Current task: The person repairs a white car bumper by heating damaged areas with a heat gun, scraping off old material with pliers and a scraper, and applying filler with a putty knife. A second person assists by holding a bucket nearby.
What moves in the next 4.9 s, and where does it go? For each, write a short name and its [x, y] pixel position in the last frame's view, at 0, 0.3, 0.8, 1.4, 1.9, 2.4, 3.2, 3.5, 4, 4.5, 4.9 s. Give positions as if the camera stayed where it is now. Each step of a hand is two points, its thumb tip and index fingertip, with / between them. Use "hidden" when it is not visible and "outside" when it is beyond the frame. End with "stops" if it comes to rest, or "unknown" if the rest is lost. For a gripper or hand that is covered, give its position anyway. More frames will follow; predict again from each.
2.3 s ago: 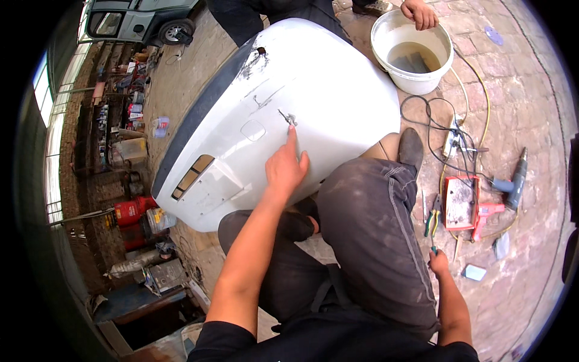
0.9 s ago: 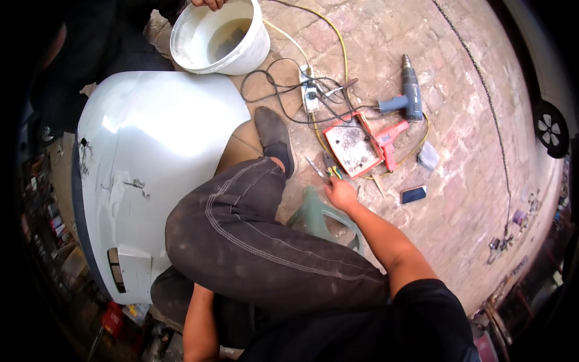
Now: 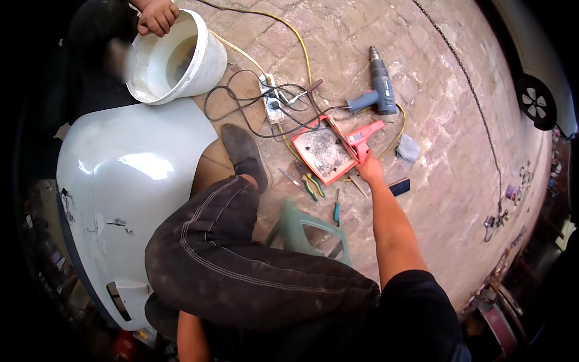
red hot stapler gun: [364, 137] [383, 149] [264, 269] [240, 292] [228, 278] [220, 291] outside outside outside [245, 355] [230, 347]
left hand: [196, 254]/[197, 248] [171, 245]/[172, 237] outside/[204, 265] [230, 302]/[224, 266] [260, 286]/[239, 230] [246, 286]/[234, 242] [244, 361]/[253, 337] outside/[228, 311] outside/[206, 311] [185, 333]/[204, 315] [203, 334]/[213, 311]
right hand: [358, 162]/[366, 154] [362, 175]/[373, 168] [271, 284]/[283, 233] [329, 165]/[336, 151] [338, 149]/[342, 146] [347, 146]/[346, 144] [383, 248]/[361, 257] [234, 359]/[218, 342] [286, 348]/[247, 347] [268, 337]/[258, 327] [264, 325]/[248, 332]

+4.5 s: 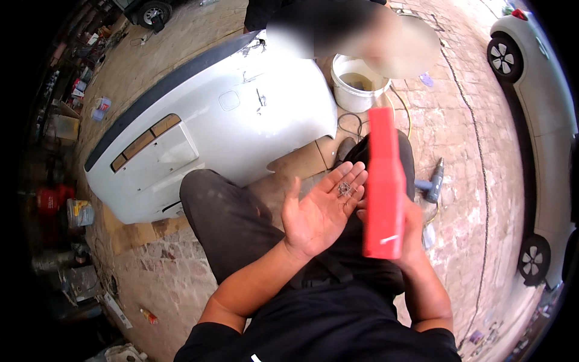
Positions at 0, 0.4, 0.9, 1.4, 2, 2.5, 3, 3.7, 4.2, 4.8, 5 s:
red hot stapler gun: [385, 188] [335, 206] [399, 155] [388, 160] [412, 201] [398, 217] [400, 219] [402, 215] [378, 124] [311, 96] [309, 101]
bunch of metal staples: [345, 189] hidden hidden hidden [274, 187] [271, 203] [274, 205] [271, 204] hidden hidden hidden
left hand: [295, 173]/[351, 164] [313, 185]/[353, 170] [357, 213]/[362, 191] [356, 226]/[360, 209] [290, 194]/[292, 178] [297, 210]/[301, 192] [300, 215]/[304, 196] [294, 209]/[300, 190] [251, 119]/[262, 107] [262, 110]/[268, 104] [264, 114]/[271, 112]
right hand: [363, 221]/[369, 203] [352, 222]/[356, 206] [366, 198]/[374, 186] [363, 217]/[363, 201] [406, 239]/[392, 212] [387, 247]/[384, 229] [388, 247]/[382, 224] [388, 244]/[382, 225] [368, 158]/[364, 130] [323, 96]/[317, 89] [319, 97]/[316, 91]

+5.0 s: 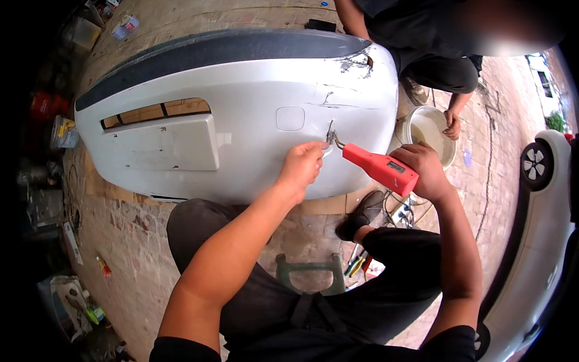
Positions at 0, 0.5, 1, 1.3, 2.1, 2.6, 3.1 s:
red hot stapler gun: [383, 168] [381, 162] [380, 163] [378, 164] [377, 161] [374, 155] [372, 155]
left hand: [321, 151]/[328, 146] [316, 154]/[322, 158] [304, 146]/[314, 162] [303, 145]/[312, 161] [302, 144]/[310, 160] [302, 141]/[310, 156] [301, 140]/[308, 154]
right hand: [396, 172]/[395, 162] [394, 163]/[394, 153] [394, 163]/[394, 153] [392, 164]/[392, 154] [391, 161]/[390, 150] [389, 156]/[390, 149] [388, 155]/[389, 146]

